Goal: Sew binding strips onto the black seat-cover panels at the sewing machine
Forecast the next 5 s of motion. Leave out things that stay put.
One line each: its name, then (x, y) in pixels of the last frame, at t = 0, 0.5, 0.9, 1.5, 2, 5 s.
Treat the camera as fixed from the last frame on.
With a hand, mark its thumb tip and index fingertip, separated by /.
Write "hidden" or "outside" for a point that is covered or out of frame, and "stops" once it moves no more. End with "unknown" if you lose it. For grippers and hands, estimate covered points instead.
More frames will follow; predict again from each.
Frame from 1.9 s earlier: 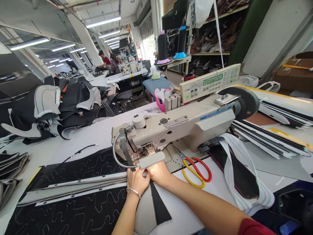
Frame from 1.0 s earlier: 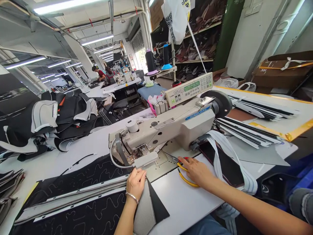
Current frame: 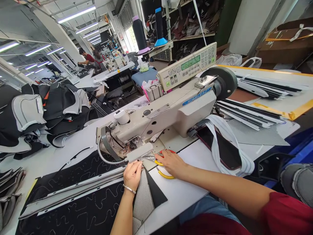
scissors with red and yellow handles: (160, 161) (161, 167) (175, 153) (178, 152) stops
black seat-cover panel with orange stripe: (88, 193) (86, 195) (89, 197) (89, 195) (90, 192) (84, 183)
left hand: (140, 164)/(142, 162) (137, 164)/(139, 160) (167, 211)/(170, 196) (137, 180)/(139, 177) (134, 178)/(133, 175) (137, 172)/(140, 171)
right hand: (168, 161)/(157, 156) (167, 171)/(159, 164) (181, 155)/(175, 149) (154, 188)/(151, 187) (149, 193)/(151, 193) (144, 187)/(137, 181)

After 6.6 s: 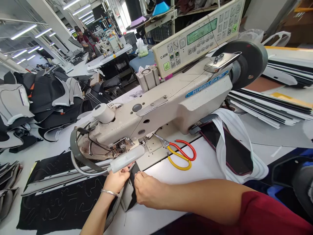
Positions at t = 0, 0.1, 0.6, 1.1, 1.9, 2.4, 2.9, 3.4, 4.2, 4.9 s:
black seat-cover panel with orange stripe: (73, 186) (74, 188) (71, 190) (68, 188) (64, 186) (68, 181) (68, 178) (65, 178) (69, 178) (73, 180)
left hand: (127, 173)/(128, 175) (128, 173)/(129, 175) (133, 174)/(136, 175) (133, 171)/(136, 174) (131, 164)/(133, 171) (132, 166)/(134, 171) (131, 165)/(133, 172) (131, 166)/(134, 166) (130, 173)/(132, 167) (130, 181)/(136, 175)
right hand: (140, 193)/(139, 189) (141, 192)/(141, 190) (141, 195)/(144, 194) (140, 191)/(140, 187) (137, 180)/(137, 178) (139, 183)/(140, 183) stops

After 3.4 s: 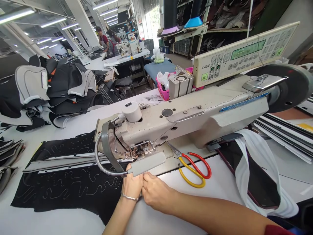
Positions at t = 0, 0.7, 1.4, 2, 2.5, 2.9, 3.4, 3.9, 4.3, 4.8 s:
black seat-cover panel with orange stripe: (72, 169) (77, 170) (82, 173) (74, 175) (73, 169) (73, 168) (74, 164) (75, 162) (73, 159) (72, 157)
left hand: (138, 169)/(140, 171) (137, 177)/(138, 171) (138, 186)/(143, 181) (137, 176)/(142, 172) (135, 172)/(139, 171) (135, 171)/(140, 169) (132, 167)/(132, 169) (134, 171)/(137, 168) (133, 167)/(137, 167) (129, 164)/(135, 166)

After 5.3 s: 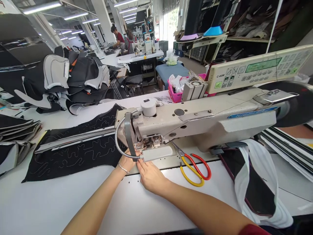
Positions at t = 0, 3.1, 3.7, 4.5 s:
black seat-cover panel with orange stripe: (83, 141) (90, 200) (100, 184) (105, 178)
left hand: (136, 154)/(141, 155) (37, 231)/(38, 221) (135, 183)/(130, 165) (138, 182)/(128, 161)
right hand: (141, 173)/(137, 161) (121, 187)/(122, 193) (141, 178)/(147, 178) (140, 175)/(150, 173)

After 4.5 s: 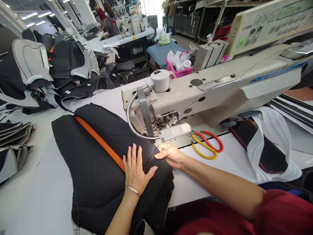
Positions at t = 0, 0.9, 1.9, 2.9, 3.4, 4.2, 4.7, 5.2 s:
black seat-cover panel with orange stripe: (120, 166) (127, 174) (129, 171) (128, 174) (130, 173) (118, 180) (108, 182) (106, 179)
left hand: (154, 165)/(140, 147) (171, 178)/(162, 160) (171, 186)/(172, 168) (169, 184)/(173, 168) (168, 183)/(173, 167) (143, 171)/(132, 155) (133, 185)/(120, 172) (137, 186)/(132, 169)

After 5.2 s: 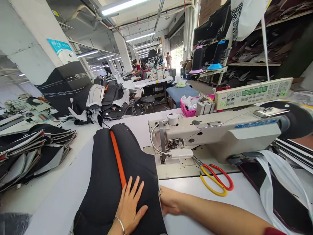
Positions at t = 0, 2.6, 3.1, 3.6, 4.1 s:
black seat-cover panel with orange stripe: (122, 185) (121, 204) (118, 206) (121, 178) (126, 172)
right hand: (148, 194)/(143, 201) (155, 208)/(140, 200) (160, 213)/(142, 201) (155, 211)/(151, 201) (158, 210)/(155, 201)

